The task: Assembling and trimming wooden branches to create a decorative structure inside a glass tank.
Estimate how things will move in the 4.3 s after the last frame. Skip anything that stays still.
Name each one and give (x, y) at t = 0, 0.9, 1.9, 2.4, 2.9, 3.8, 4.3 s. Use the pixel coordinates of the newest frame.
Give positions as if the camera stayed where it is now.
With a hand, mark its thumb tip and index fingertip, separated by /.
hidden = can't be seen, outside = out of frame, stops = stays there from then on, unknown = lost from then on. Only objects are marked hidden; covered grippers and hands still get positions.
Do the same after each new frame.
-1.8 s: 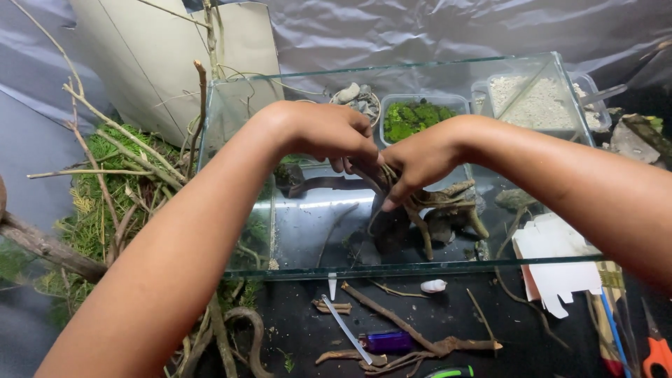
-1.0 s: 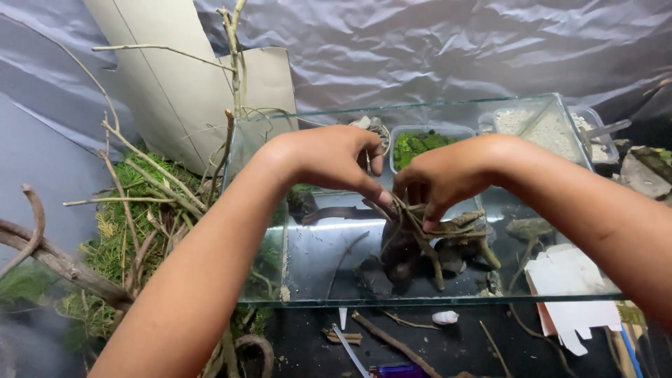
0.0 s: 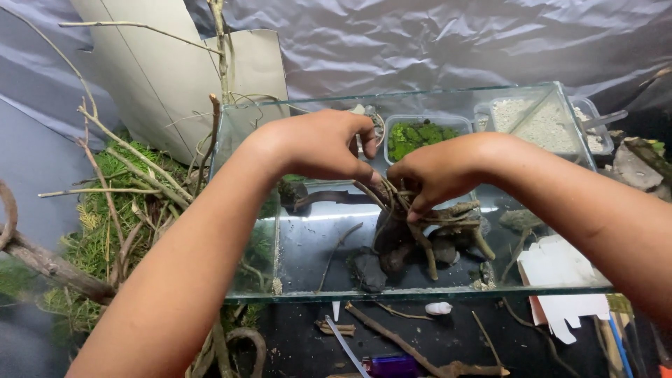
left hand: (377, 180)/(367, 162) (374, 175)/(364, 162) (362, 154)/(359, 156) (362, 152)/(362, 152) (366, 157)/(363, 152) stops
right hand: (409, 220)/(400, 195) (410, 225)/(397, 200) (412, 230)/(406, 206) (418, 228)/(409, 204) (420, 230)/(411, 204) (418, 228)/(417, 201) (417, 228)/(419, 203)

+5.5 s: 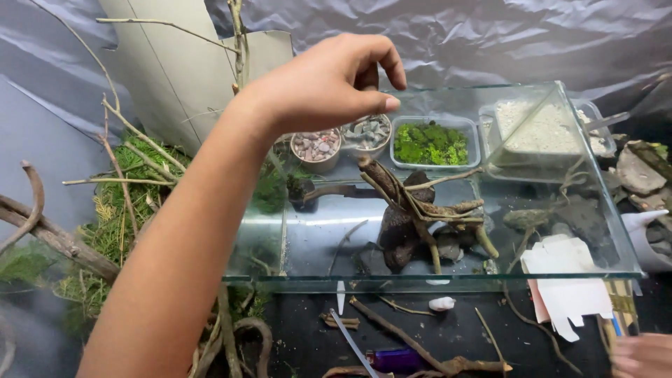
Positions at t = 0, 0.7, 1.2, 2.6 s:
left hand: (394, 104)/(397, 93) (333, 354)/(337, 334) (318, 349)/(321, 326) (335, 363)/(340, 354)

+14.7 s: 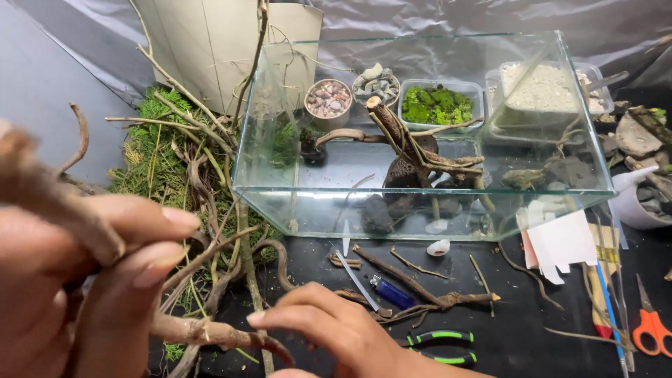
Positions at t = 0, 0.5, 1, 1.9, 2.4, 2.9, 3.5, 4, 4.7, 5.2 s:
green-handled cutting pliers: (433, 347) (433, 347) (433, 347) (433, 347) (433, 347) (467, 339) outside (413, 353) (407, 346) (389, 371)
long brown branch with side shoots: (74, 226) (94, 296) (94, 239) (93, 123) (78, 166) (218, 251) (362, 339) (363, 339) (362, 340) (353, 365)
straight reddish-brown stick: (215, 334) (263, 312) (373, 282) (292, 286) stops
thin forked twig: hidden hidden hidden hidden hidden hidden (382, 116) (425, 138) (449, 139) (458, 184)
right hand: (276, 376)/(252, 321) (299, 339)/(277, 319) (391, 296)/(374, 289) (429, 331)/(422, 309) unknown

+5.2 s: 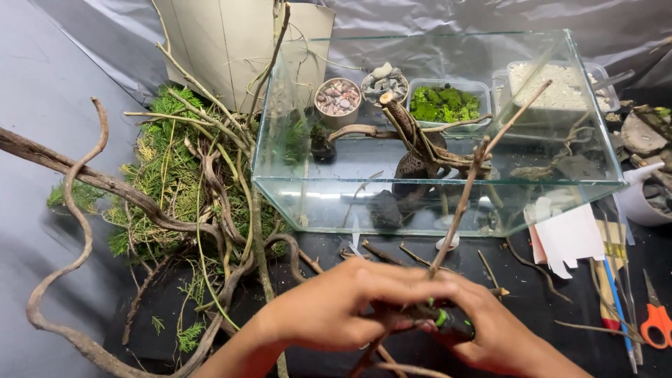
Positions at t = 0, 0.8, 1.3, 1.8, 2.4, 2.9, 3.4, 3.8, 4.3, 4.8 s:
green-handled cutting pliers: (439, 317) (439, 293) (452, 290) (487, 317) (448, 290) (480, 255) outside (535, 306) (506, 280) (500, 272)
long brown branch with side shoots: (370, 352) (361, 348) (233, 289) (84, 221) (189, 170) stops
thin forked twig: (475, 173) (431, 141) (516, 249) (512, 287) (466, 260) (458, 233) (523, 291) (315, 192) (307, 162) (316, 163)
left hand: (403, 317)/(461, 292) (383, 309)/(439, 279) (379, 347)/(435, 338) (15, 131)/outside (130, 100)/(105, 67) (411, 330)/(433, 322) (408, 364)/(428, 354) (343, 105)/(360, 91) (371, 135)/(372, 145) (376, 136)/(370, 146)
right hand: (429, 334)/(420, 290) (442, 309)/(425, 278) (475, 305)/(476, 279) (488, 324)/(473, 313) (456, 316)/(440, 300) (447, 316)/(440, 293) (548, 360)/(523, 333) (482, 333)/(463, 302) (464, 315)/(447, 292) (464, 317)/(446, 296)

